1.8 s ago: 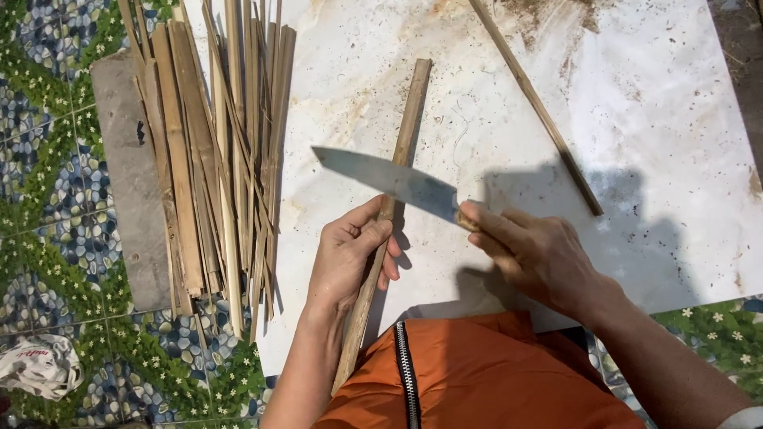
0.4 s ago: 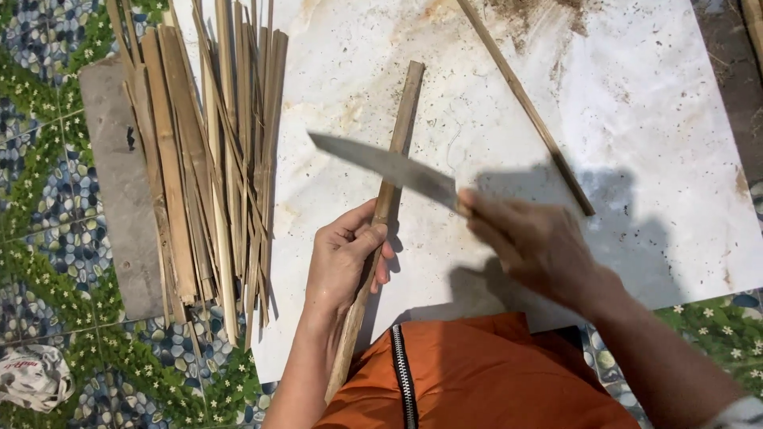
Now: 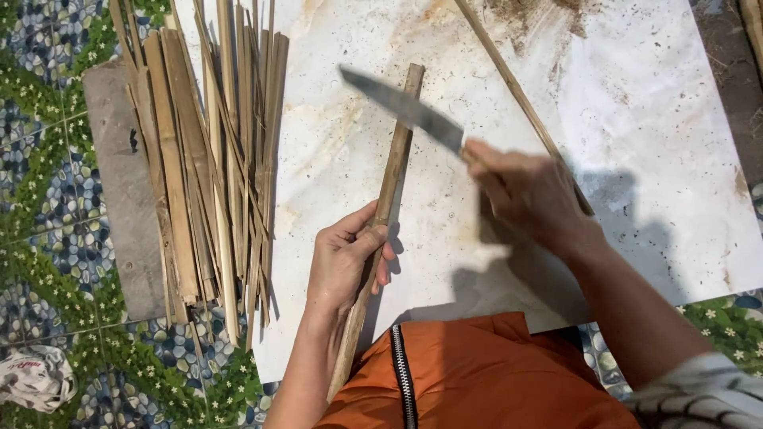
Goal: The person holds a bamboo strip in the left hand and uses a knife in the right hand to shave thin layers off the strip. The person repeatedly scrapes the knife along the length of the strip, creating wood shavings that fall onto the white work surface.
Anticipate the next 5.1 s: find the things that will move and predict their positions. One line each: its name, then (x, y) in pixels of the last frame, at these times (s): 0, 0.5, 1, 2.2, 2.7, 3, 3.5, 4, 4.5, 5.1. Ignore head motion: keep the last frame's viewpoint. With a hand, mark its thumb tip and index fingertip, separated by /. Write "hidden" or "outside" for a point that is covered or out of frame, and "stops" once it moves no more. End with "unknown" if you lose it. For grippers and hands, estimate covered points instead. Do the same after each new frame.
large kitchen knife: (423, 117) (417, 173) (419, 100) (420, 109) (410, 185) (432, 89) (417, 158) (414, 173) (425, 108) (432, 71)
flat bamboo strip: (378, 231) (377, 228) (372, 230) (371, 227) (372, 223) (374, 224) (376, 219) stops
left hand: (385, 231)/(383, 204) (382, 227)/(382, 199) (379, 227)/(376, 196) (376, 219)/(381, 195) (384, 219)/(382, 202) (386, 224)/(383, 203) (387, 224)/(384, 195) (377, 206)/(382, 189) stops
right hand: (476, 171)/(470, 150) (476, 222)/(468, 199) (476, 153)/(465, 132) (472, 155)/(467, 138) (477, 226)/(461, 198) (479, 130)/(472, 113) (472, 205)/(464, 177) (480, 219)/(467, 192) (481, 155)/(473, 136) (469, 118)/(462, 98)

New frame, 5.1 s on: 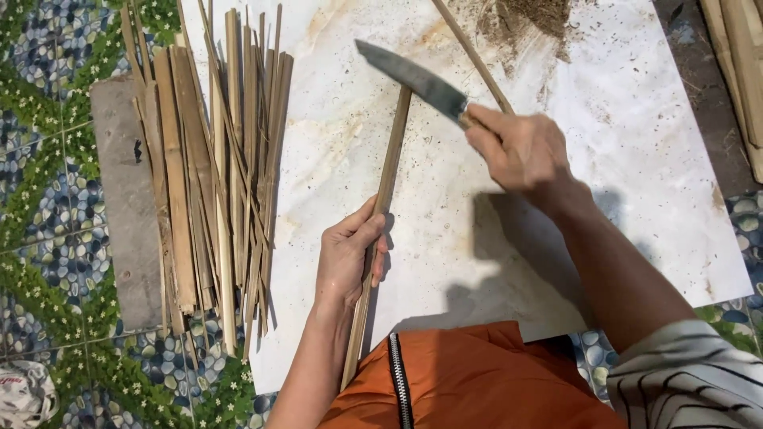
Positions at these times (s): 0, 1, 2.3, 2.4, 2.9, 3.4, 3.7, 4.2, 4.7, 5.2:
large kitchen knife: (432, 89) (408, 189) (399, 144) (390, 193) (411, 102) (394, 129) (387, 157) (396, 122) (395, 189) (391, 197)
flat bamboo strip: (377, 225) (375, 221) (369, 218) (370, 216) (368, 218) (370, 217) (368, 215) (368, 219) (359, 219) (348, 247)
left hand: (381, 219)/(380, 198) (380, 216)/(383, 198) (373, 216)/(381, 202) (375, 217)/(383, 205) (374, 217)/(380, 202) (375, 220)/(383, 206) (372, 220)/(378, 204) (374, 222)/(381, 203) (359, 210)/(371, 194) (343, 238)/(367, 224)
right hand: (466, 133)/(459, 115) (468, 229)/(459, 207) (459, 186)/(446, 166) (453, 233)/(444, 210) (450, 141)/(454, 129) (444, 173)/(463, 177) (457, 226)/(459, 200) (452, 165)/(452, 156) (460, 232)/(460, 217) (457, 257)/(456, 231)

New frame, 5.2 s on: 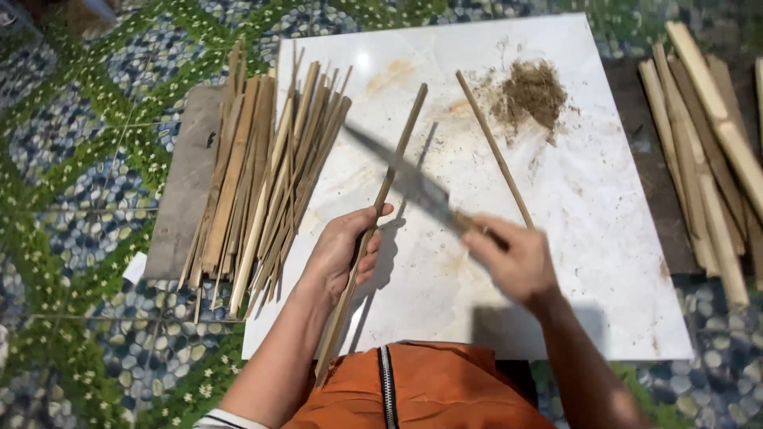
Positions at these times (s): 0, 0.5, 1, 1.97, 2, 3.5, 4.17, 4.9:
large kitchen knife: (420, 188) (488, 141) (464, 150) (492, 134) (491, 135) (407, 197) (414, 194) (416, 188)
flat bamboo strip: (373, 223) (375, 244) (363, 259) (352, 141) (352, 162) (379, 212) stops
left hand: (374, 212)/(391, 210) (379, 235)/(389, 226) (374, 257)/(377, 241) (365, 136)/(369, 120) (367, 143)/(374, 127) (381, 215)/(387, 198) stops
right hand: (462, 244)/(464, 226) (503, 197)/(504, 191) (488, 210)/(488, 206) (478, 203)/(479, 201) (478, 203)/(479, 201) (448, 238)/(450, 226) (460, 230)/(460, 218) (460, 224)/(457, 212)

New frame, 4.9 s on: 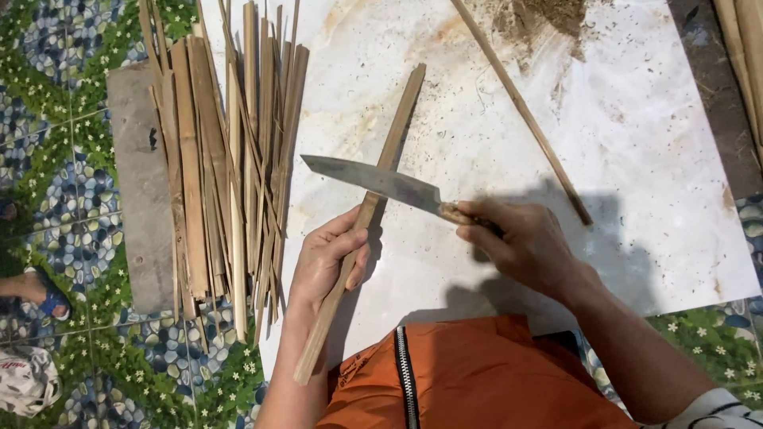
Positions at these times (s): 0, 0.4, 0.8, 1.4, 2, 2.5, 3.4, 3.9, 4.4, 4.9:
large kitchen knife: (401, 187) (429, 109) (417, 125) (410, 139) (401, 161) (396, 174) (428, 127) (404, 197) (420, 127) (437, 99)
right hand: (461, 223)/(457, 207) (474, 161)/(482, 155) (462, 172)/(469, 163) (462, 186)/(469, 173) (460, 211)/(460, 187) (457, 215)/(459, 211) (475, 172)/(482, 160) (473, 229)/(469, 215) (472, 177)/(479, 161) (469, 147)/(479, 138)

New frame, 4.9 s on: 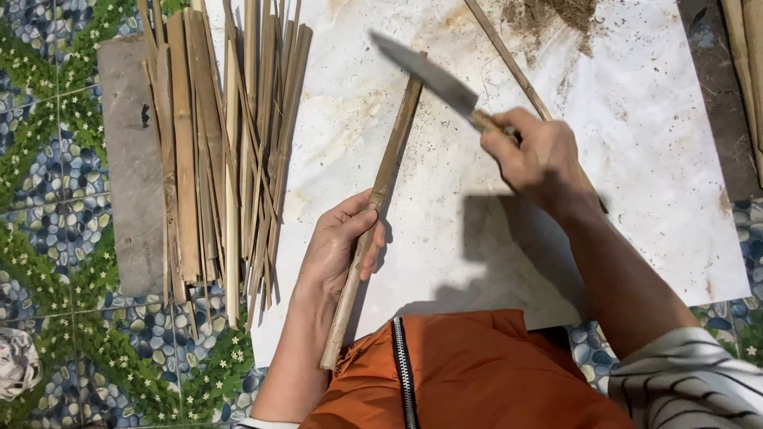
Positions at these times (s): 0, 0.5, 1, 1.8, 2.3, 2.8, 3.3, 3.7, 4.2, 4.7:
large kitchen knife: (447, 87) (423, 138) (417, 157) (415, 141) (415, 153) (419, 123) (446, 80) (415, 166) (407, 151) (441, 72)
right hand: (477, 138)/(487, 129) (474, 184)/(483, 171) (481, 200)/(477, 185) (465, 185)/(473, 172) (473, 200)/(474, 182) (468, 164)/(474, 153) (481, 129)/(490, 123) (480, 213)/(477, 192) (470, 196)/(471, 181) (476, 130)/(486, 116)

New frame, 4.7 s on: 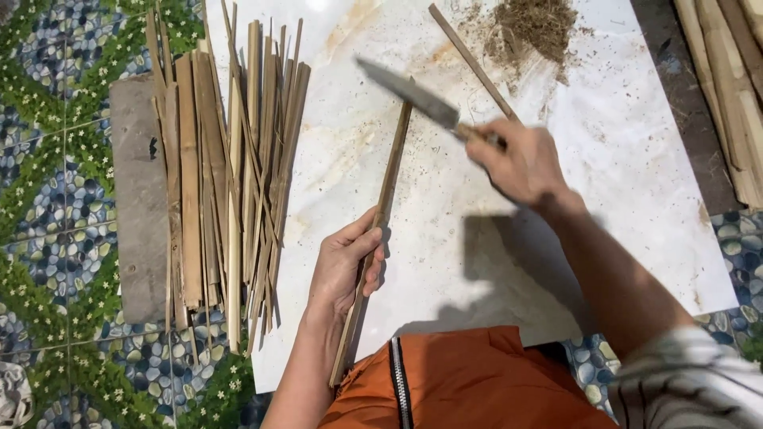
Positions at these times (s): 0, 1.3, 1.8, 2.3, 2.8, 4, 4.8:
large kitchen knife: (429, 104) (406, 167) (423, 100) (417, 119) (401, 174) (407, 158) (391, 184)
right hand: (463, 155)/(472, 142) (469, 208)/(465, 191) (465, 146)/(470, 132) (456, 170)/(462, 156) (456, 216)/(453, 200) (459, 201)/(466, 189) (454, 212)/(451, 193)

